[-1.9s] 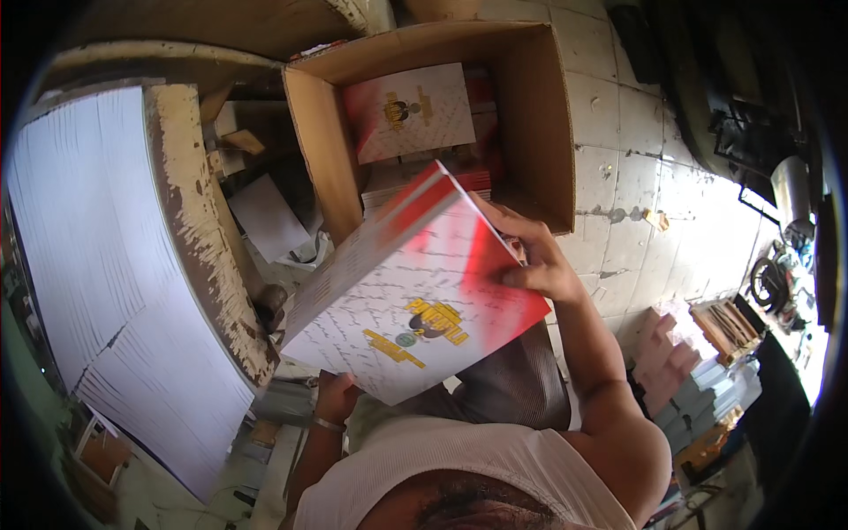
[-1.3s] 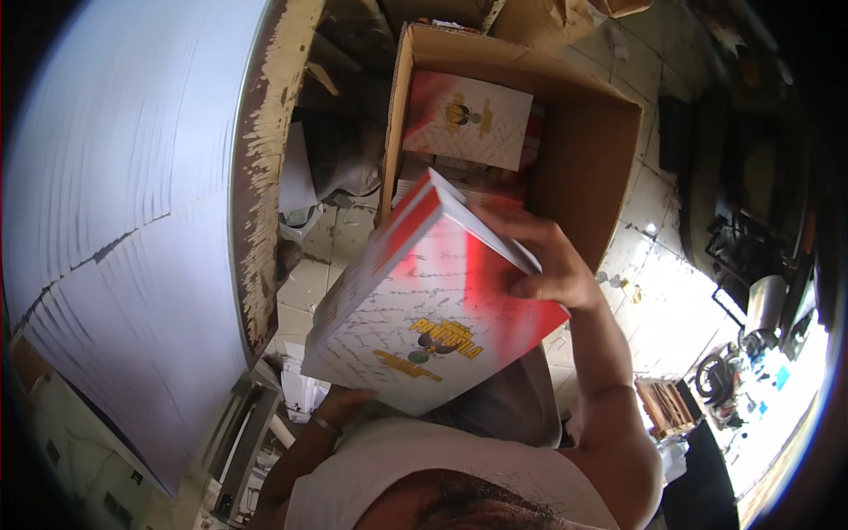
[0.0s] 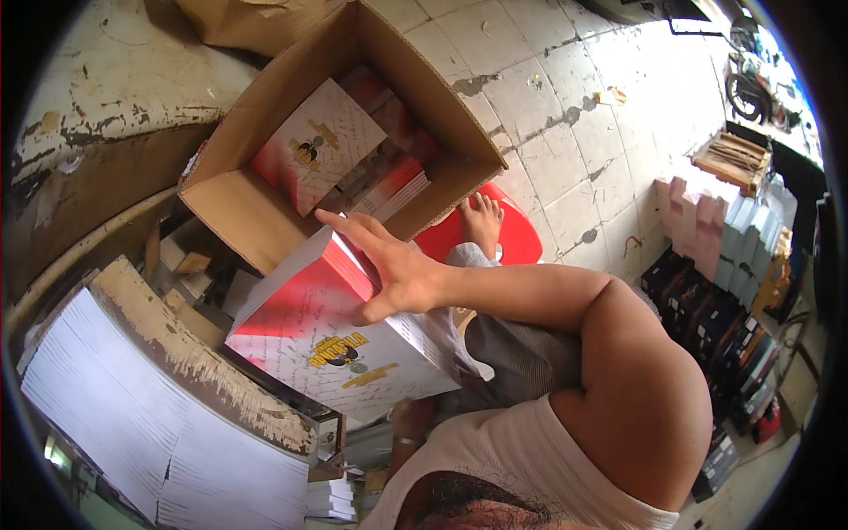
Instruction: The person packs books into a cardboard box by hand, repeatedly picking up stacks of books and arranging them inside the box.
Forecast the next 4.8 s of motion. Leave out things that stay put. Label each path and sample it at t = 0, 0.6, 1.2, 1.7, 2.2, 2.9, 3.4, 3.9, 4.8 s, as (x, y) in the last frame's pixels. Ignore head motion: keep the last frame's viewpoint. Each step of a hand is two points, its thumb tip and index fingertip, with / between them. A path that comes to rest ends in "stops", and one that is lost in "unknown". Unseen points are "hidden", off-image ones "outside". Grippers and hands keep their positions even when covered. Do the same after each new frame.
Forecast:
stack of red and white books: (342, 331) (337, 334) (342, 340) (342, 339) (348, 334) (297, 167) (310, 162) (317, 161) (303, 156)
left hand: (407, 388)/(418, 367) (350, 378)/(362, 355) (324, 414)/(329, 387) (326, 407)/(332, 378) (334, 399)/(336, 367) (366, 203)/(358, 192) (358, 182)/(354, 163) (347, 186)/(344, 167) (310, 195)/(318, 171)
right hand: (368, 316)/(333, 211) (359, 314)/(321, 210) (367, 317)/(322, 212) (378, 348)/(348, 213) (384, 323)/(350, 212) (242, 141)/(230, 144) (260, 137)/(268, 138) (263, 151)/(270, 150) (324, 107)/(322, 81)

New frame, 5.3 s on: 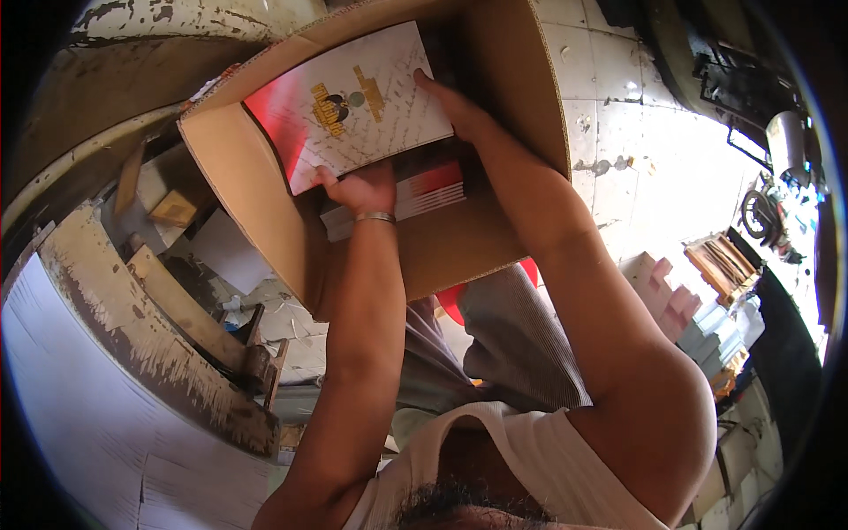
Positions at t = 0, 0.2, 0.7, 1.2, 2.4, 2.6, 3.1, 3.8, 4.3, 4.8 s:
stack of red and white books: (347, 106) (338, 108) (331, 110) (325, 112) (330, 110) (334, 101) (337, 98) (332, 123) stops
left hand: (315, 164)/(338, 128) (296, 174)/(321, 126) (285, 180)/(319, 127) (291, 200)/(296, 175) (221, 195)/(242, 183) (213, 195)/(240, 177) (289, 323)/(246, 298) (380, 398)/(363, 369) (295, 392)/(269, 373) (339, 371)/(325, 355)
right hand: (413, 71)/(398, 88) (402, 74)/(389, 90) (455, 61)/(456, 61) (404, 60)/(383, 73) (418, 46)/(413, 50) (433, 43)/(436, 46) (432, 104)/(444, 92) (381, 316)/(343, 254) outside (446, 480)/(451, 489)

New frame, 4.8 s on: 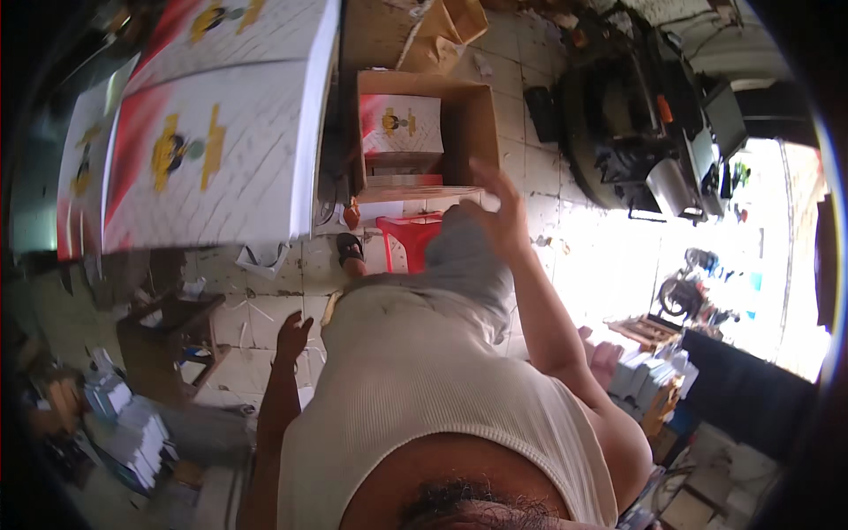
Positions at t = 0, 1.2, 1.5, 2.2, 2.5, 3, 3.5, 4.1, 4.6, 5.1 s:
stack of red and white books: (205, 152) (205, 152) (205, 152) (205, 152) (205, 152) (205, 152) (200, 157) (191, 171) (219, 204) (219, 142)
left hand: (311, 320)/(297, 311) (317, 292)/(308, 289) (316, 284)/(308, 279) (270, 279)/(261, 272) (260, 260)/(251, 252) (279, 234)/(270, 228) (291, 210)/(284, 216) (265, 205)/(247, 187) (304, 274)/(285, 265) (115, 358)/(22, 271)
right hand: (464, 202)/(475, 162) (475, 232)/(483, 208) (471, 217)/(479, 195) (400, 202)/(398, 160) (332, 233)/(286, 179) (312, 213)/(248, 192) (308, 207)/(246, 182) (303, 210)/(248, 172) (381, 163)/(391, 85) (359, 209)/(347, 99)

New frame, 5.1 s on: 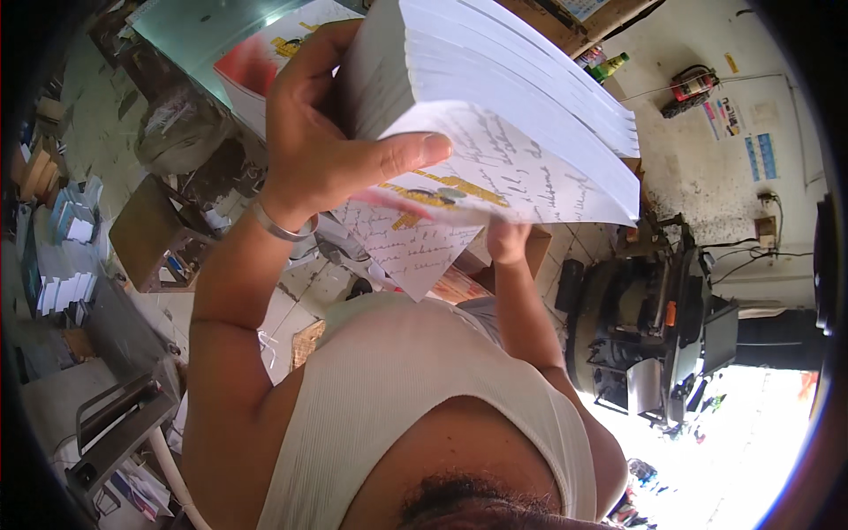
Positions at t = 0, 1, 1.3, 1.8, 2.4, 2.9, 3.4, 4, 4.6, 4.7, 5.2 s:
stack of red and white books: (477, 139) (474, 102) (467, 119) (450, 121) (432, 105) (616, 232) (523, 276) (494, 246) (482, 244) (481, 245) (473, 250)
left hand: (438, 146)/(406, 37) (411, 50)/(416, 10) (411, 73)/(421, 39) (380, 105)/(395, 86) (357, 107)/(354, 101) (535, 249)/(540, 225) (477, 289)/(485, 292) (476, 275)/(479, 281) (483, 284)/(471, 280) (483, 285)/(471, 280) (485, 285)/(478, 285)
right hand: (479, 241)/(507, 179) (496, 160)/(529, 121) (496, 164)/(524, 126) (472, 172)/(489, 149) (473, 165)/(503, 129) (646, 298)/(671, 258) (549, 303)/(560, 273) (500, 275)/(506, 252) (486, 273)/(489, 246) (485, 273)/(489, 246) (481, 279)/(484, 255)

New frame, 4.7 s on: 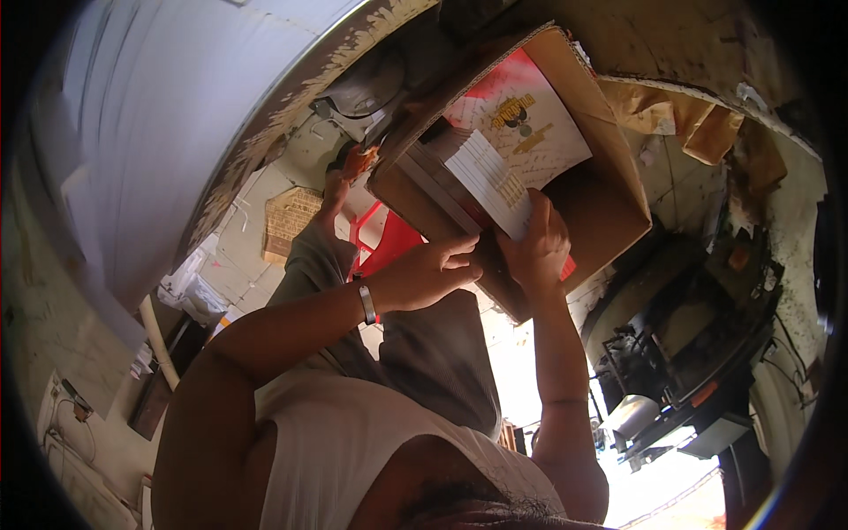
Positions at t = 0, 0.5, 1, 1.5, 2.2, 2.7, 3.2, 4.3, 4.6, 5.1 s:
stack of red and white books: (501, 196) (485, 194) (480, 196) (477, 198) (476, 208) (473, 213) (469, 210) (465, 206) (467, 205) (501, 306)
left hand: (475, 272)/(470, 237) (473, 281)/(467, 266) (453, 298)/(445, 285) (429, 298)/(428, 280) (467, 205)/(508, 189) (437, 202)/(457, 193) (440, 204)/(459, 195) (442, 195)/(461, 185) (445, 199)/(465, 190) (436, 302)/(470, 277)
right hand: (503, 232)/(529, 191) (495, 234)/(516, 198) (492, 231)/(511, 199) (487, 230)/(509, 200) (479, 223)/(492, 197) (480, 194)/(475, 172) (446, 152)/(451, 147) (449, 149)/(441, 168) (474, 161)/(459, 171) (515, 328)/(623, 334)

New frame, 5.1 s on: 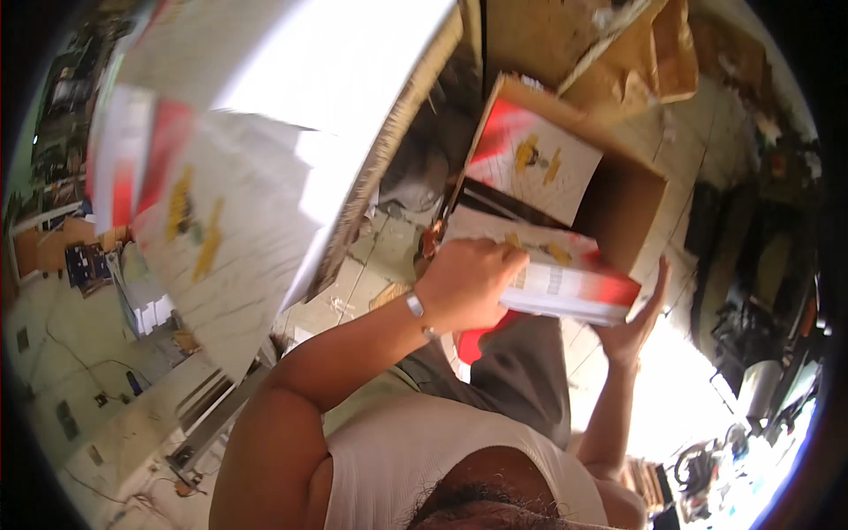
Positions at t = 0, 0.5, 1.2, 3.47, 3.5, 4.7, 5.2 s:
stack of red and white books: (541, 272) (459, 336) (235, 232) (234, 265) stops
thin bunch of red and white books: hidden hidden hidden hidden hidden (549, 238) (528, 235)
left hand: (501, 295)/(516, 265) (295, 479)/(304, 391) (117, 242)/(91, 169) unknown
right hand: (580, 306)/(666, 263) (671, 415)/(708, 285) (264, 353)/(301, 304) (595, 487)/(675, 428) (618, 490)/(693, 432) (563, 253)/(561, 227) (530, 243)/(526, 223)

